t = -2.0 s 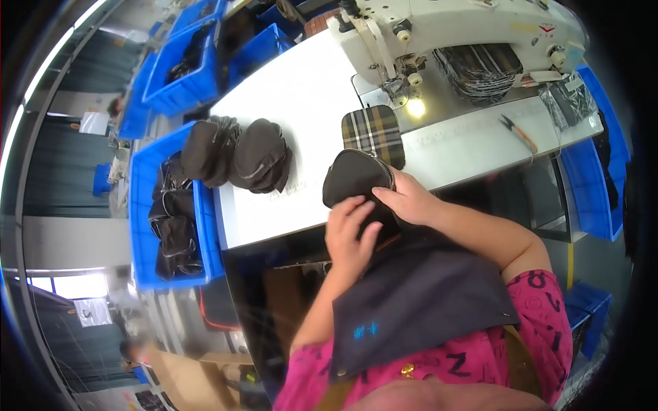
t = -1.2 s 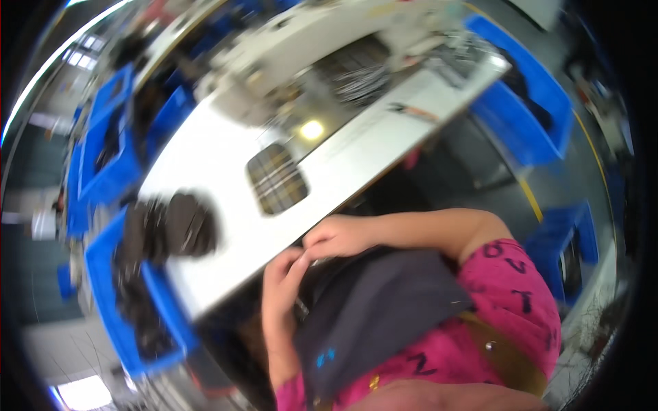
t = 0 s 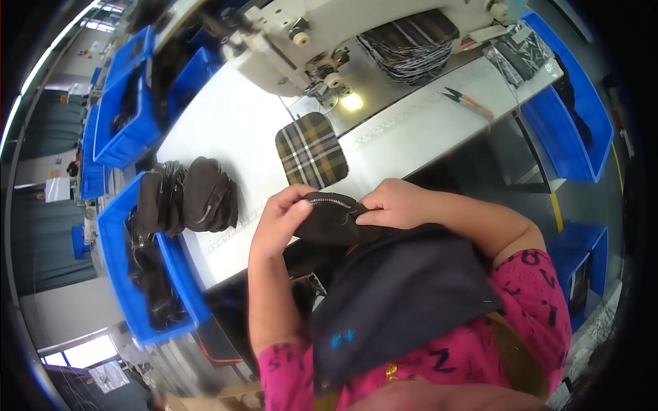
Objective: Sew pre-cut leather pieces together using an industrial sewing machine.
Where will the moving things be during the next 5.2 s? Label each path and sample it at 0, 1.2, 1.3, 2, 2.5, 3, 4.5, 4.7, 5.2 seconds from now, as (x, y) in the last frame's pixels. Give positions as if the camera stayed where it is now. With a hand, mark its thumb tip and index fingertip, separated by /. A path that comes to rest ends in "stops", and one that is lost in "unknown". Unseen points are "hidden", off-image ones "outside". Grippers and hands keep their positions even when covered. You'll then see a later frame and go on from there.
dark zippered pouch panel: (331, 219) (306, 178) (305, 177) (308, 177) (310, 176) (314, 175) (317, 138) (297, 127) (297, 132)
left hand: (299, 198)/(312, 194) (299, 141)/(303, 140) (300, 142)/(304, 140) (304, 138)/(298, 138) (301, 137)/(297, 137) (301, 138)/(298, 135) (310, 130)/(301, 116) (326, 142)/(323, 115) (319, 143)/(321, 121)
right hand: (360, 224)/(372, 222) (338, 152)/(324, 146) (336, 150)/(322, 144) (350, 171)/(336, 162) (353, 169)/(337, 157) (356, 164)/(346, 154) (350, 129)/(337, 120) (347, 139)/(346, 124) (356, 136)/(350, 129)

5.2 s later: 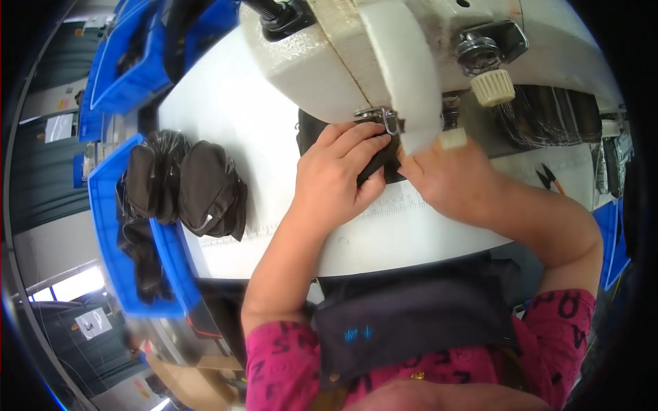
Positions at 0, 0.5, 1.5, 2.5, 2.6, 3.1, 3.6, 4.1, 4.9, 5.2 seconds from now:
dark zippered pouch panel: (344, 142) (344, 142) (337, 105) (341, 111) (340, 111) (337, 113) (344, 128) (344, 127) (345, 130) (341, 131)
left hand: (372, 170)/(383, 140) (380, 167)/(389, 138) (383, 141)/(373, 117) (369, 134)/(368, 116) (368, 133)/(366, 116) (364, 136)/(370, 116) (374, 131)/(368, 130) (377, 136)/(367, 129) (373, 136)/(365, 122) (359, 136)/(355, 122)
right hand: (421, 172)/(416, 161) (422, 173)/(422, 170) (400, 117)/(399, 116) (400, 123)/(402, 114) (397, 128)/(398, 114) (401, 121)/(397, 114) (397, 119)/(387, 111) (395, 122)/(383, 114) (385, 128)/(382, 120) (385, 127)/(383, 120)

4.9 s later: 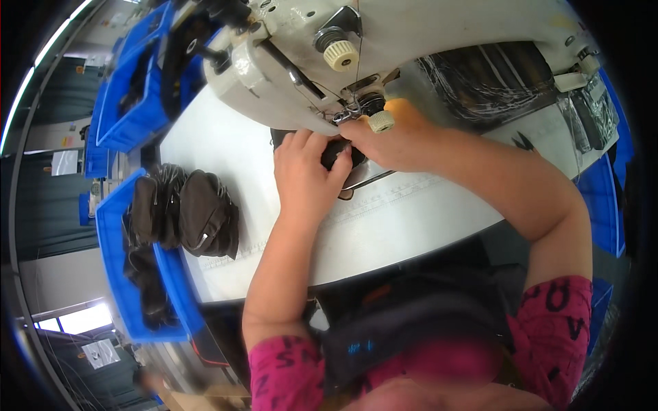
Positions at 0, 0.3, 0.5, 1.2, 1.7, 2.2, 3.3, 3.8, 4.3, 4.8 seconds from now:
dark zippered pouch panel: (319, 147) (315, 149) (313, 152) (321, 154) (332, 156) (323, 160) (327, 150) (328, 151) (326, 152) (299, 157)
left hand: (343, 148)/(334, 138) (331, 151)/(326, 138) (340, 153)/(334, 135) (339, 167)/(348, 143) (347, 169)/(354, 145) (349, 170)/(355, 149) (347, 148)/(341, 135) (344, 152)/(343, 136) (342, 161)/(349, 144) (345, 158)/(346, 144)
right hand: (355, 141)/(352, 134) (356, 140)/(353, 134) (354, 140)/(341, 129) (387, 166)/(382, 159) (388, 174)/(383, 166) (390, 176)/(383, 167) (384, 167)/(370, 154) (385, 168)/(367, 153) (383, 167)/(372, 157) (390, 164)/(369, 150)

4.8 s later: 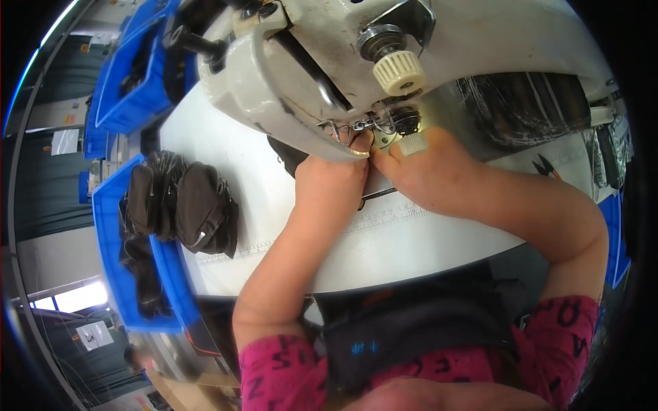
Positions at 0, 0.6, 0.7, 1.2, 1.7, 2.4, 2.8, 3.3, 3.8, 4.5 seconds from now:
dark zippered pouch panel: (306, 156) (307, 141) (303, 139) (306, 143) (324, 146) (340, 146) (340, 150) (307, 161) (314, 164) (318, 146)
left hand: (356, 161)/(358, 146) (334, 159)/(340, 131) (333, 154)/(341, 129) (360, 146)/(351, 144) (353, 148)/(352, 130) (354, 149)/(348, 137) (351, 153)/(355, 138) (351, 168)/(360, 152) (346, 179)/(350, 140) (341, 143)/(343, 130)
right hand: (404, 172)/(382, 155) (392, 167)/(361, 145) (392, 167)/(364, 149) (398, 172)/(379, 159) (392, 170)/(387, 164) (391, 172)/(386, 166) (391, 172)/(387, 164) (396, 172)/(395, 169) (404, 169)/(400, 165) (377, 188)/(376, 173)

